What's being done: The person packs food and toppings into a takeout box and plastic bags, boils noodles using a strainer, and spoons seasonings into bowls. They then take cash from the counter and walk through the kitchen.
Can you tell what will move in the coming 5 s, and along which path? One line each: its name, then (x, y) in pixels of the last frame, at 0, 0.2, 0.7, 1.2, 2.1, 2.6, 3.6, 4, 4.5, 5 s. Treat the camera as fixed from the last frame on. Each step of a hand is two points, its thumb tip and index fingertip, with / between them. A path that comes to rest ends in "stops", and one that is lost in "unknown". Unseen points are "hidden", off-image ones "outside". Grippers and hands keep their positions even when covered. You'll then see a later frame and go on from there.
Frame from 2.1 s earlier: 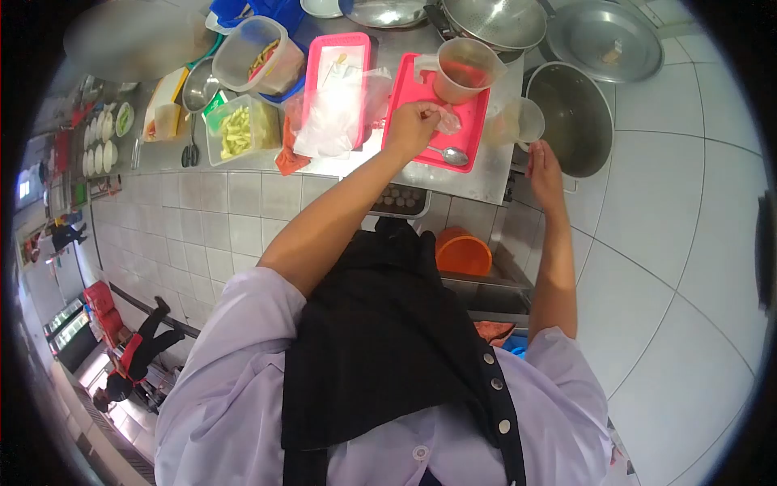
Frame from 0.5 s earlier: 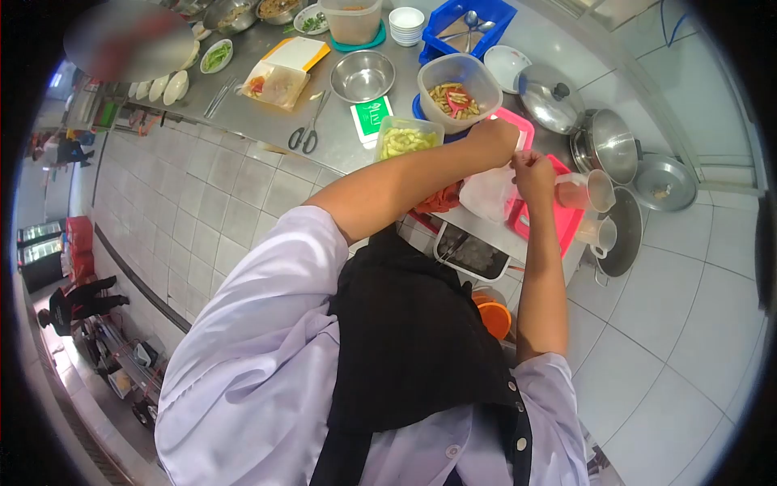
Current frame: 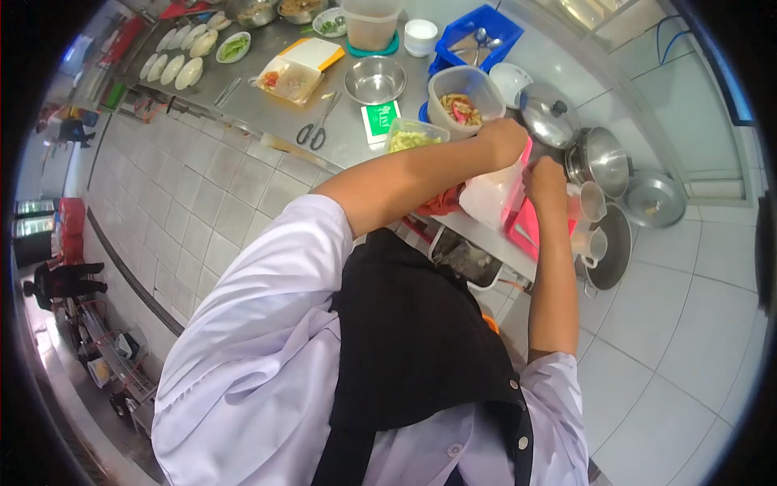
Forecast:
small clear plastic bag of broth: (520, 177) (531, 172) (431, 192) (184, 260) (94, 275) (92, 238) (104, 144) (138, 77) (179, 93) (194, 125)
left hand: (510, 151)/(507, 150) (524, 146)/(521, 140) (416, 154)/(399, 136) (190, 255)/(190, 244) (100, 283)/(97, 280) (108, 270)/(106, 268) (97, 144)/(99, 141) (100, 65)/(107, 58) (175, 90)/(173, 89) (200, 110)/(198, 109)
right hand: (530, 167)/(532, 169) (547, 170)/(551, 165) (442, 151)/(442, 144) (158, 238)/(173, 228) (90, 272)/(97, 260) (104, 264)/(105, 254) (102, 123)/(114, 114) (158, 35)/(155, 39) (174, 95)/(173, 98) (190, 114)/(190, 111)

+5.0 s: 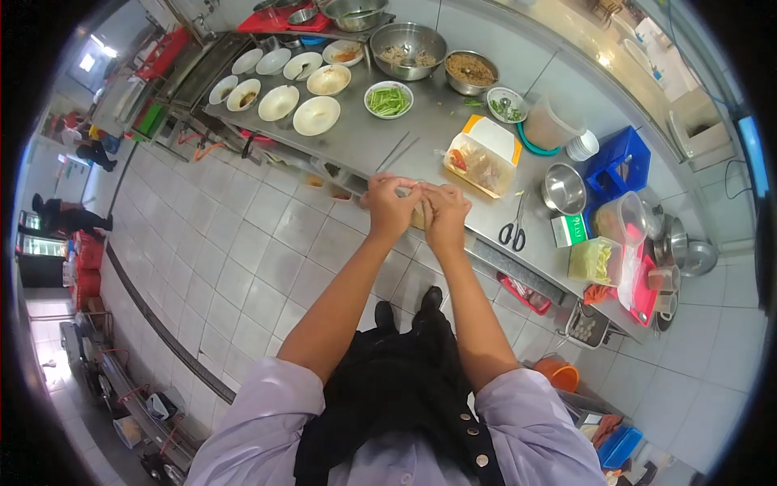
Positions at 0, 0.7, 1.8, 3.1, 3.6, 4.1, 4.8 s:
small clear plastic bag of broth: (419, 211) (429, 180) (422, 171) stops
left hand: (419, 191)/(412, 186) (425, 178)/(424, 173) (422, 170)/(421, 164) (416, 171)/(416, 167) (417, 169)/(419, 164) stops
right hand: (423, 197)/(420, 192) (434, 174)/(432, 177) (431, 166)/(430, 163) stops

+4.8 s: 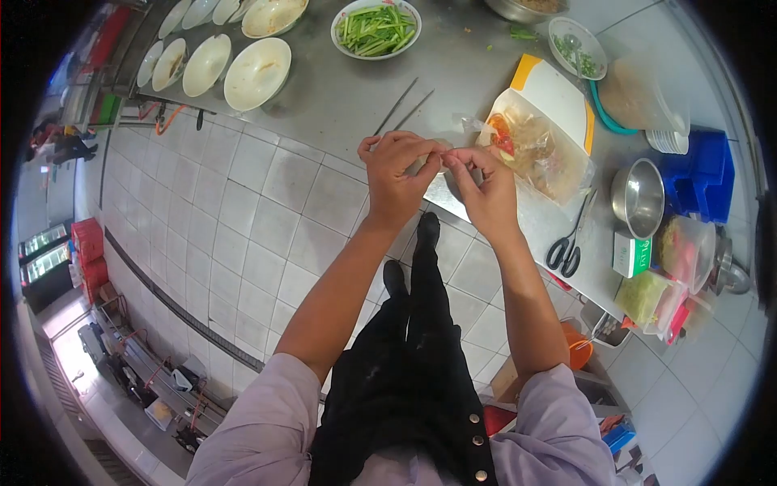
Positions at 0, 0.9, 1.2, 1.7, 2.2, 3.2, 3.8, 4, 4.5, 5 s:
small clear plastic bag of broth: (447, 174) (440, 173) (447, 172) (457, 182) (446, 189) (514, 152) (520, 136) (523, 131) hidden hidden
left hand: (438, 158)/(441, 151) (441, 169)/(444, 160) (448, 169)/(446, 158) (452, 170)/(459, 158) (450, 181)/(457, 171) (525, 136)/(522, 125) (526, 145)/(519, 142) (519, 135)/(519, 130) (342, 238)/(356, 226) (282, 316)/(294, 316)
right hand: (447, 163)/(447, 158) (455, 157)/(456, 153) (460, 156)/(461, 150) (462, 165)/(467, 162) (452, 200)/(460, 198) (530, 257)/(524, 264) (513, 321)/(507, 326) (479, 314)/(480, 298) (459, 308)/(459, 282) (364, 216)/(376, 206)

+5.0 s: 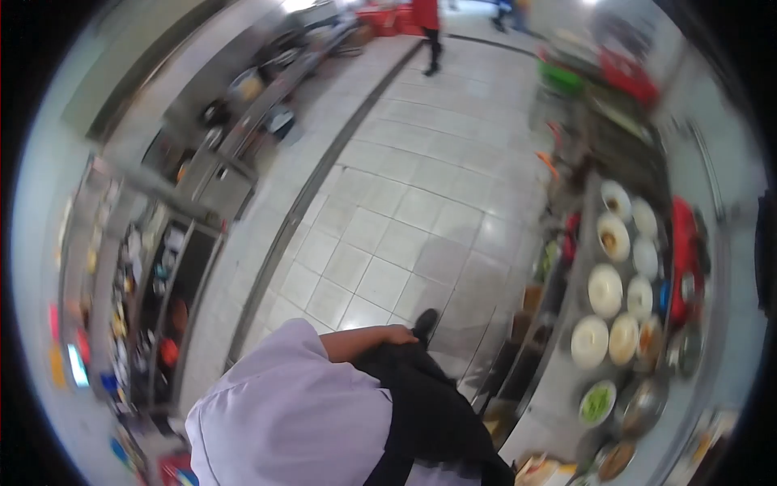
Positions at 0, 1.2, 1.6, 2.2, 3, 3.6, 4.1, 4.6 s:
metal tongs: (548, 419) (548, 419) (548, 419) (548, 419) (548, 419) (548, 420) (484, 392) (465, 411)
clear plastic tub of yellow crackers: (246, 85) (246, 85) (246, 85) (250, 88) (411, 193) (495, 311) (504, 346) (470, 377)
yellow fried cracker: hidden hidden hidden hidden hidden (505, 333) (509, 362) (474, 390)
left hand: (420, 341)/(412, 341) (262, 170)/(265, 171) (245, 95)/(249, 98) (249, 87)/(253, 90) (384, 177)/(394, 179) (480, 271)/(493, 267) (492, 316)/(507, 305) (462, 342)/(488, 333)
right hand: (495, 405)/(495, 403) (356, 114)/(359, 118) (316, 130)/(323, 133) (295, 177)/(296, 183) (387, 291)/(388, 293) (547, 411)/(544, 420) (482, 403)/(482, 405) (459, 417)/(461, 422)

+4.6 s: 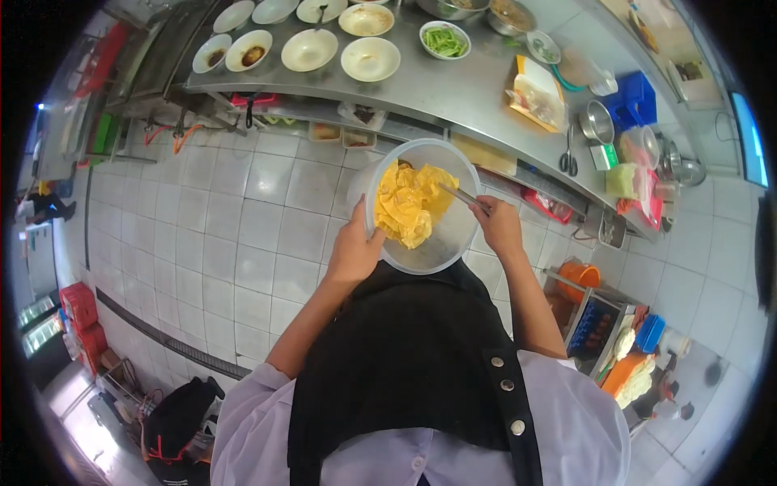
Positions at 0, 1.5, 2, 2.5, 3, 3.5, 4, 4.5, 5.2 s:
metal tongs: (465, 198) (572, 131) (565, 133) (453, 183) (384, 171) hidden hidden hidden hidden
clear plastic tub of yellow crackers: (422, 207) (442, 213) (425, 212) (399, 220) (393, 195) (429, 166) hidden hidden hidden
yellow fried cracker: (437, 187) (550, 109) (551, 108) (550, 110) (550, 110) (550, 110) (550, 110) (547, 112) (553, 111)
left hand: (380, 228)/(364, 195) (418, 250)/(399, 233) (395, 247)/(379, 227) (371, 256)/(353, 237) (375, 217)/(359, 208) (419, 172)/(404, 173) (470, 186)/(468, 199) (523, 63)/(520, 73) (515, 53)/(519, 67)
right hand: (474, 206)/(480, 200) (570, 141)/(574, 133) (568, 142)/(573, 134) (468, 185)/(469, 170) (441, 204)/(444, 185) (513, 202)/(512, 189) (577, 125)/(569, 126) (565, 114)/(553, 115) (636, 99)/(631, 103)

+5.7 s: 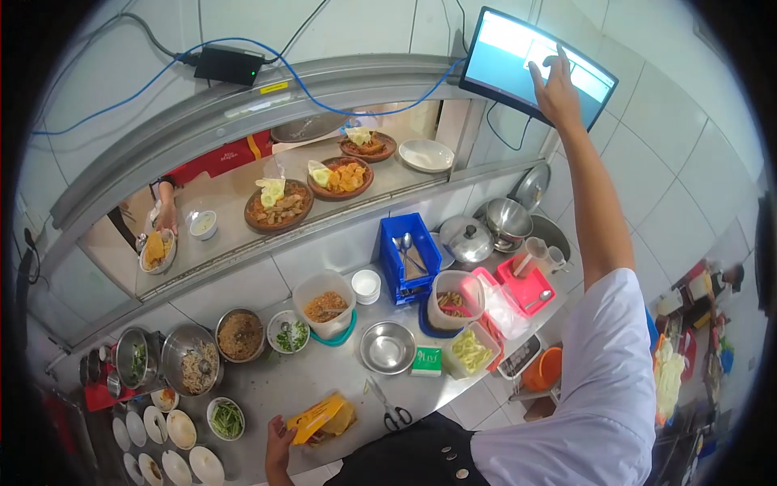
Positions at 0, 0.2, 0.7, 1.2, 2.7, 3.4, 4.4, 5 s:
yellow takeout box: (321, 420) (321, 424) (323, 425) (326, 426) (267, 387) (151, 270) (150, 251) (150, 253)
left hand: (295, 430)/(280, 416) (307, 442)/(284, 426) (316, 430)/(288, 416) (320, 435)/(294, 427) (246, 398)/(240, 384) (136, 281)/(140, 278) (141, 264)/(141, 278) (148, 269)/(141, 285)
right hand: (531, 65)/(547, 64) (526, 74)/(541, 72) (450, 184)/(445, 177) (359, 414)/(370, 403) (291, 363)/(292, 359) (319, 302)/(309, 270) (414, 16)/(460, 15) (509, 18)/(542, 36)

